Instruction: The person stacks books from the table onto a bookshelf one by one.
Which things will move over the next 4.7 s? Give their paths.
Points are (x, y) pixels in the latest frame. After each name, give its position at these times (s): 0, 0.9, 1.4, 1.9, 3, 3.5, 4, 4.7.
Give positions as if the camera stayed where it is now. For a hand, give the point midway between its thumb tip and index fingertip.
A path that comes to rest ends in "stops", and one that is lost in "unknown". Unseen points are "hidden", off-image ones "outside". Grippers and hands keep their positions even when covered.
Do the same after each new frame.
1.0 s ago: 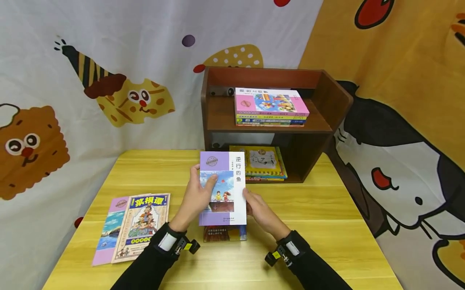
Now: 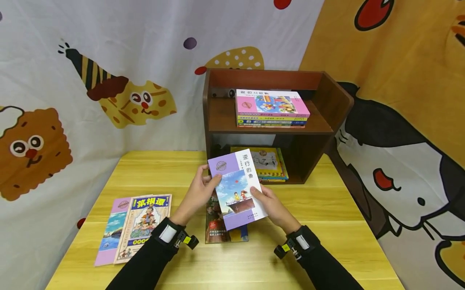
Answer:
purple and white book: (238, 188) (241, 195) (239, 187) (237, 173) (263, 141) (275, 117) (278, 114) (275, 105)
left hand: (218, 171) (224, 172) (219, 169) (212, 165) (232, 139) (246, 116) (246, 117) (248, 110)
right hand: (251, 188) (255, 187) (264, 178) (276, 178) (303, 145) (315, 119) (311, 121) (307, 114)

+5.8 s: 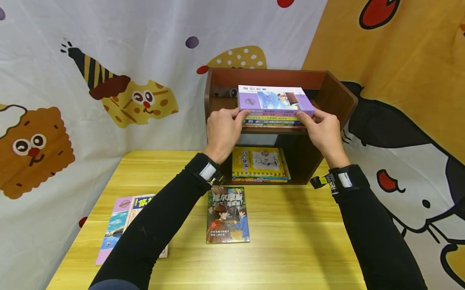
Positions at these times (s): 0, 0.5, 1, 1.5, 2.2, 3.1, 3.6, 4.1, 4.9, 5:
beige book with blue and yellow title: (141, 209) (141, 209) (141, 209) (141, 209) (141, 209) (154, 218) (181, 207) (220, 201) (237, 205) (239, 207)
left hand: (249, 109) (248, 108) (240, 128) (215, 160) (154, 193) (147, 194) (174, 176) (209, 172) (218, 173) (220, 175)
right hand: (305, 114) (304, 114) (312, 128) (277, 169) (264, 191) (257, 196) (250, 195) (235, 196) (250, 191) (249, 191)

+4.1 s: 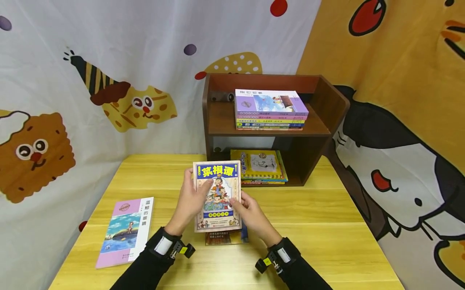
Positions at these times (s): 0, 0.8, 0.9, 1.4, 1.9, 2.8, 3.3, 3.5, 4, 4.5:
beige book with blue and yellow title: (217, 196) (233, 201) (235, 202) (232, 199) (226, 181) (243, 179) (255, 173) (256, 175) (257, 175) (257, 166)
left hand: (208, 174) (216, 174) (219, 177) (214, 178) (202, 171) (218, 176) (236, 170) (237, 172) (242, 182) (241, 178)
right hand: (233, 197) (248, 193) (247, 193) (250, 190) (264, 180) (275, 184) (285, 176) (285, 177) (280, 183) (280, 176)

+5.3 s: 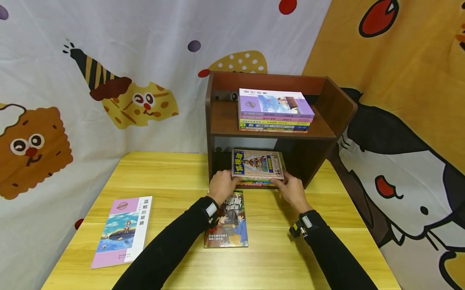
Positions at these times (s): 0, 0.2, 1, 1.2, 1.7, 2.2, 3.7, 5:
dark illustrated detective book: (228, 220) (228, 220) (228, 220) (228, 220) (228, 220) (227, 222) (233, 208) (244, 206)
left hand: (240, 179) (240, 181) (230, 185) (222, 190) (213, 205) (218, 209) (222, 183) (226, 182)
right hand: (278, 176) (278, 176) (283, 184) (270, 194) (251, 209) (247, 209) (250, 204) (263, 198)

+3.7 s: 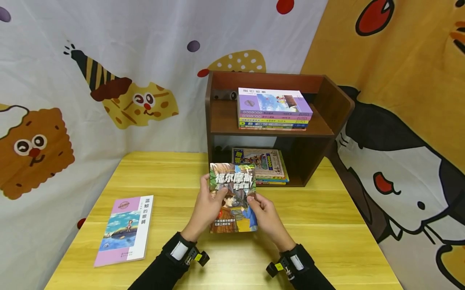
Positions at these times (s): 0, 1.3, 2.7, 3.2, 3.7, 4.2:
dark illustrated detective book: (233, 197) (243, 204) (247, 174) (266, 139) (275, 120) (278, 113)
left hand: (222, 181) (226, 180) (218, 172) (233, 135) (244, 112) (247, 115)
right hand: (250, 202) (263, 195) (283, 183) (309, 147) (317, 124) (316, 123)

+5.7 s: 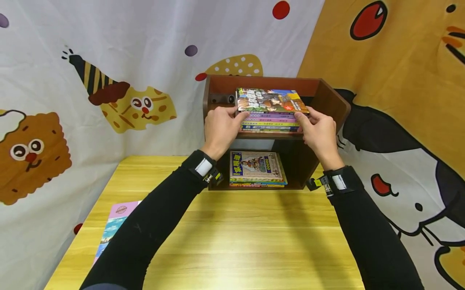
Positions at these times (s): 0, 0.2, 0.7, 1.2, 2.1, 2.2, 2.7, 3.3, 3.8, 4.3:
pink and white book with whale cover: (116, 221) (116, 221) (116, 221) (116, 221) (116, 221) (116, 221) (127, 237) (127, 234) (154, 222) (197, 207)
left hand: (248, 110) (248, 111) (247, 110) (240, 116) (160, 205) (150, 211) (120, 232) (122, 226) (150, 208) (196, 193)
right hand: (305, 108) (305, 108) (304, 109) (310, 118) (272, 186) (272, 187) (269, 195) (266, 201) (263, 203) (239, 204)

